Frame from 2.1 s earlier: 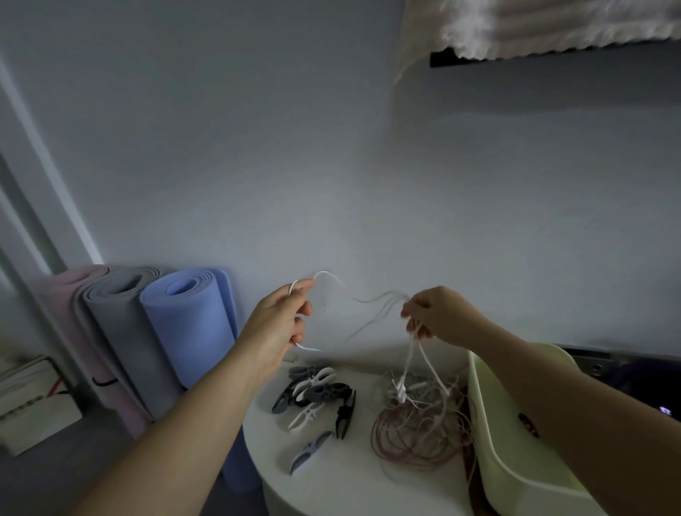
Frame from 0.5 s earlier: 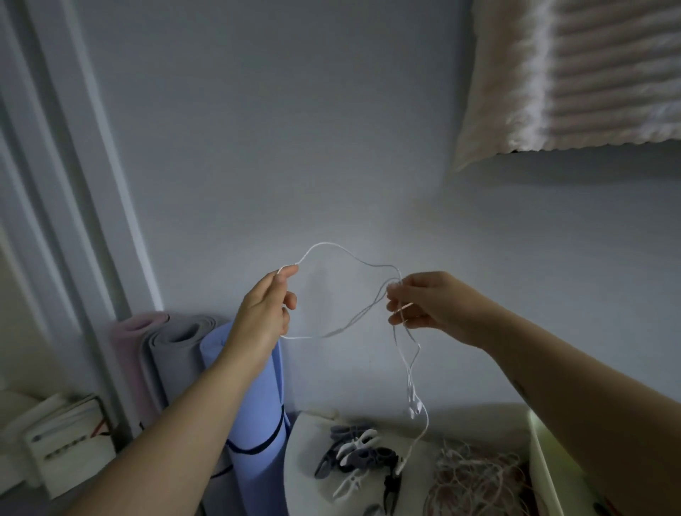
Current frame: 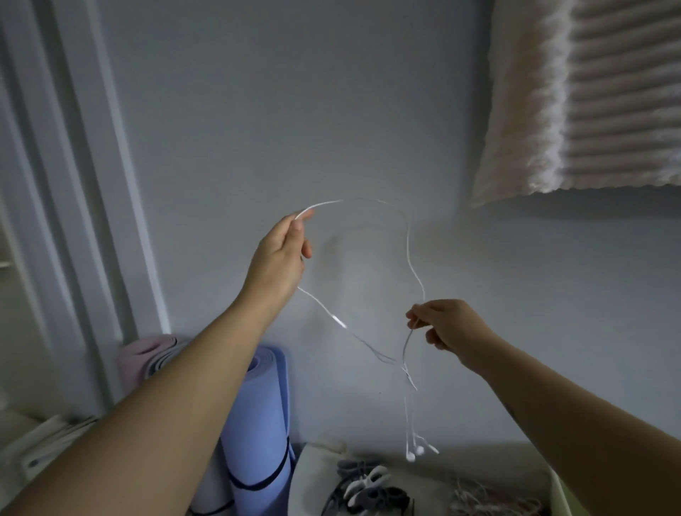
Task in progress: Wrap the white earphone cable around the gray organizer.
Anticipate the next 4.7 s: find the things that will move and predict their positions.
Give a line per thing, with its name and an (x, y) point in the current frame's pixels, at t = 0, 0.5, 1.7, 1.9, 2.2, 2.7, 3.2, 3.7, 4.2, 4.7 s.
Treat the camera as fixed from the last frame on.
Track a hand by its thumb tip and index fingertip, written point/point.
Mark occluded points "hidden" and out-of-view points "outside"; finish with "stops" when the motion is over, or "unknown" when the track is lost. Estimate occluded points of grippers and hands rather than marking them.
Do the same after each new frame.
white wired earphones: (356, 199) (360, 182) (337, 227) (340, 243) (361, 313) (348, 339) (346, 326) (336, 361) (328, 422) (293, 466)
left hand: (295, 218)/(315, 207) (307, 239)/(329, 234) (279, 251)/(300, 246) (284, 257)/(307, 255) (318, 308)/(333, 312) (339, 330)/(348, 348) (329, 332)/(333, 342) (274, 385)/(270, 400) (250, 438)/(251, 460) (282, 428)/(294, 428)
right hand: (416, 307)/(408, 320) (414, 268)/(400, 280) (404, 246)/(388, 256) (419, 310)/(408, 314) (424, 363)/(421, 355) (362, 342)/(352, 337) (360, 316)/(359, 328) (435, 329)/(424, 324) (420, 393)/(414, 392) (368, 513)/outside

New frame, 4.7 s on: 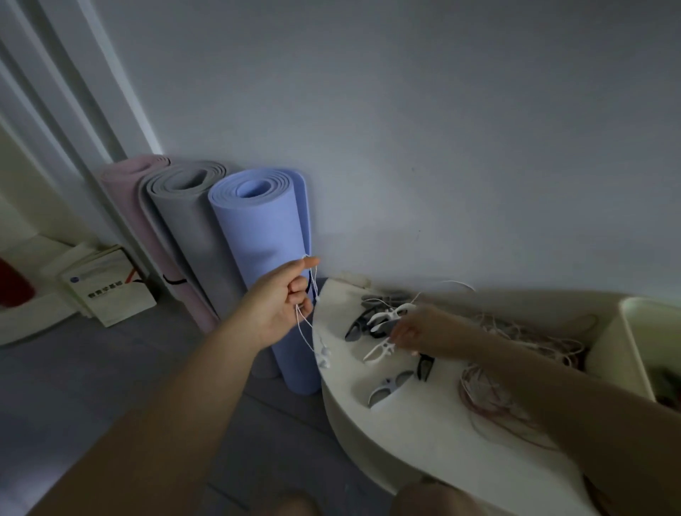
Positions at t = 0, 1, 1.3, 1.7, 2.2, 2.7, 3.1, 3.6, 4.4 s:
white wired earphones: (319, 298) (372, 237) (469, 172) (542, 37) outside outside outside outside outside
gray cable organizer: (389, 387) (433, 119) (496, 9) outside outside (358, 80) (429, 107) (435, 104) (461, 163)
left hand: (306, 260)/(319, 261) (367, 163)/(390, 175) (389, 68)/(429, 82) outside/(465, 14) outside/(366, 9) (336, 79)/(328, 75) (396, 112)/(428, 90) (413, 120)/(425, 96) (441, 177)/(450, 156)
right hand: (398, 343)/(391, 348) (416, 122)/(391, 154) (448, 38)/(435, 72) (436, 54)/(461, 63) outside (442, 43)/(435, 42) (425, 1)/(421, 14) outside outside

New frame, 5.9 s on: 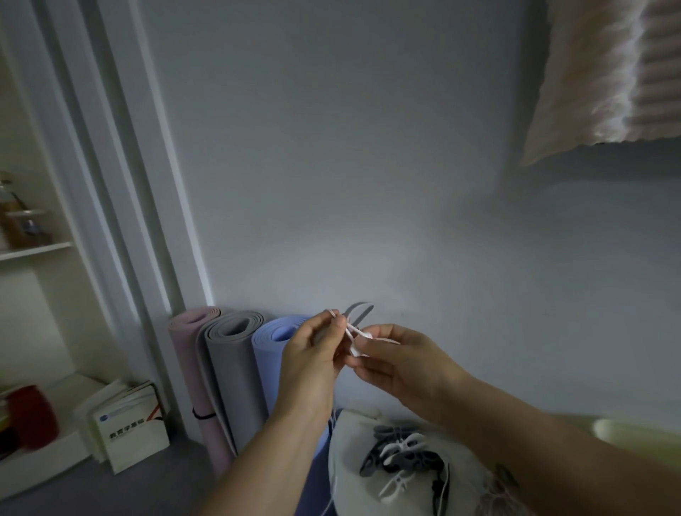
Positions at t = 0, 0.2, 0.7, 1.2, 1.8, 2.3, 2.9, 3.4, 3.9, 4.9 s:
white wired earphones: (354, 335) (357, 337) (357, 337) (357, 347) (360, 350) (369, 363) (374, 355) (374, 355) (354, 337) (362, 312)
gray cable organizer: (345, 323) (351, 327) (351, 329) (355, 335) (362, 335) (370, 357) (375, 351) (375, 349) (348, 321) (349, 307)
left hand: (340, 318)/(341, 312) (342, 321)/(351, 317) (343, 321)/(349, 314) (356, 323)/(356, 314) (365, 334)/(366, 319) (370, 362)/(363, 341) (382, 363)/(371, 319) (387, 362)/(366, 301) (351, 330)/(353, 301) (344, 300)/(351, 293)
right hand: (353, 344)/(357, 337) (354, 344)/(363, 339) (354, 344)/(361, 342) (360, 352)/(360, 346) (361, 353)/(377, 342) (364, 320)/(377, 354) (362, 314)/(377, 341) (346, 323)/(378, 335) (357, 326)/(360, 343) (353, 319)/(357, 305)

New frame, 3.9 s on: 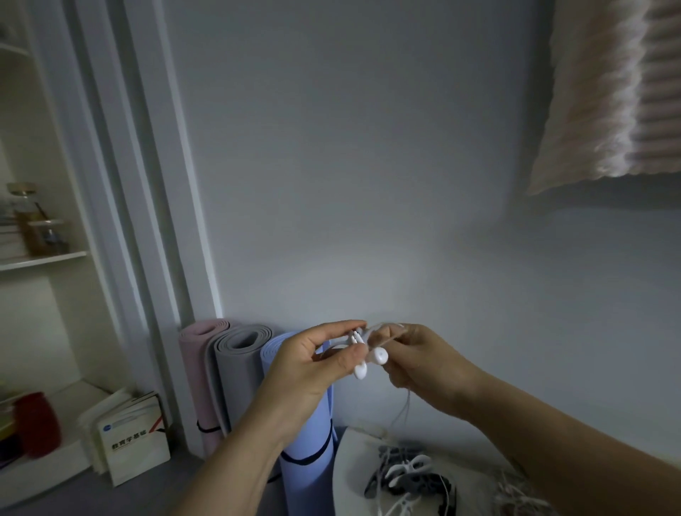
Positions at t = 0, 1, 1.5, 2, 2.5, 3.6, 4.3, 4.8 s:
white wired earphones: (366, 355) (374, 331) (379, 342) (386, 345) (391, 329) (388, 352) (405, 356) (407, 355)
gray cable organizer: (362, 339) (362, 326) (365, 339) (373, 341) (375, 330) (375, 352) (392, 355) (393, 350)
left hand: (365, 348)/(366, 320) (357, 318)/(363, 312) (368, 329)/(378, 328) (374, 334)/(382, 330) (376, 323)/(389, 322) (378, 348)/(376, 337) (396, 352)/(394, 343) (393, 353)/(399, 337)
right hand: (369, 344)/(371, 361) (366, 337)/(370, 323) (371, 349)/(372, 329) (379, 349)/(379, 330) (394, 337)/(387, 299) (383, 319)/(387, 321) (391, 297)/(397, 313) (397, 305)/(407, 328)

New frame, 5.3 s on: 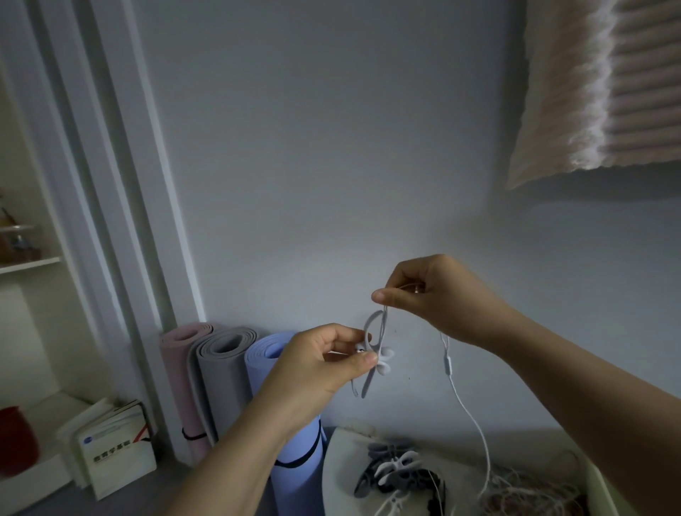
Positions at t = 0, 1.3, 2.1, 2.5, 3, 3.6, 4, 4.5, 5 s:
white wired earphones: (382, 359) (355, 326) (385, 368) (392, 328) (342, 328) (368, 355) (393, 359) (362, 319) (347, 331)
gray cable organizer: (370, 354) (346, 329) (373, 365) (381, 325) (336, 334) (359, 357) (381, 355) (356, 323) (342, 337)
left hand: (373, 352)/(369, 337) (345, 326)/(358, 314) (373, 368)/(376, 354) (379, 336)/(386, 313) (339, 327)/(348, 322) (359, 355)/(361, 350) (377, 360)/(381, 342) (351, 324)/(357, 309) (337, 335)/(348, 334)
right hand: (370, 294)/(384, 304) (365, 347)/(367, 369) (373, 324)/(387, 317) (381, 321)/(393, 345) (366, 369)/(356, 375) (363, 325)/(371, 329) (379, 295)/(394, 310) (370, 331)/(376, 365) (365, 367)/(371, 386)

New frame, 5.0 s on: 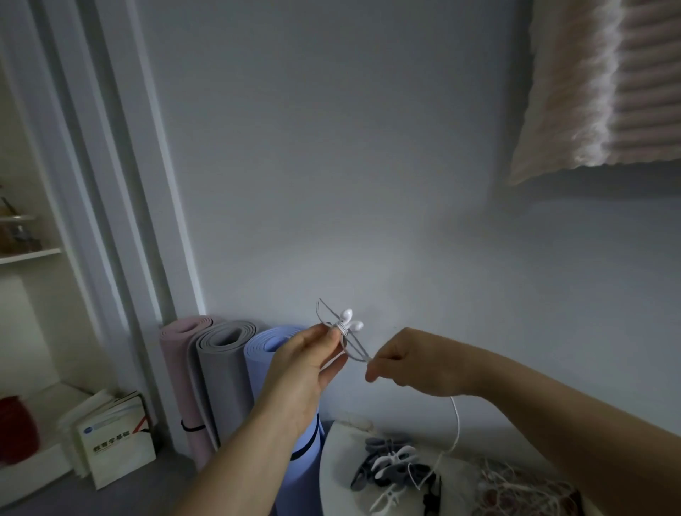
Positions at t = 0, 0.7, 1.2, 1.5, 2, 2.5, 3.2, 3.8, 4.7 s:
white wired earphones: (346, 326) (392, 347) (343, 307) (344, 307) (361, 324) (396, 352) (348, 321) (389, 347) (370, 338)
gray cable organizer: (340, 331) (382, 343) (338, 312) (340, 314) (356, 327) (388, 349) (342, 324) (382, 341) (363, 334)
left hand: (336, 329)/(347, 329) (383, 346)/(383, 330) (334, 311)/(346, 300) (339, 312)/(347, 304) (357, 322)/(366, 320) (388, 350)/(389, 335) (343, 321)/(342, 311) (376, 346)/(382, 328) (365, 335)/(363, 322)
right hand: (363, 361)/(369, 380) (375, 280)/(386, 304) (366, 339)/(348, 352) (366, 341)/(353, 352) (377, 315)/(384, 332) (381, 297)/(399, 300) (364, 341)/(358, 347) (376, 290)/(399, 300) (365, 315)/(374, 321)

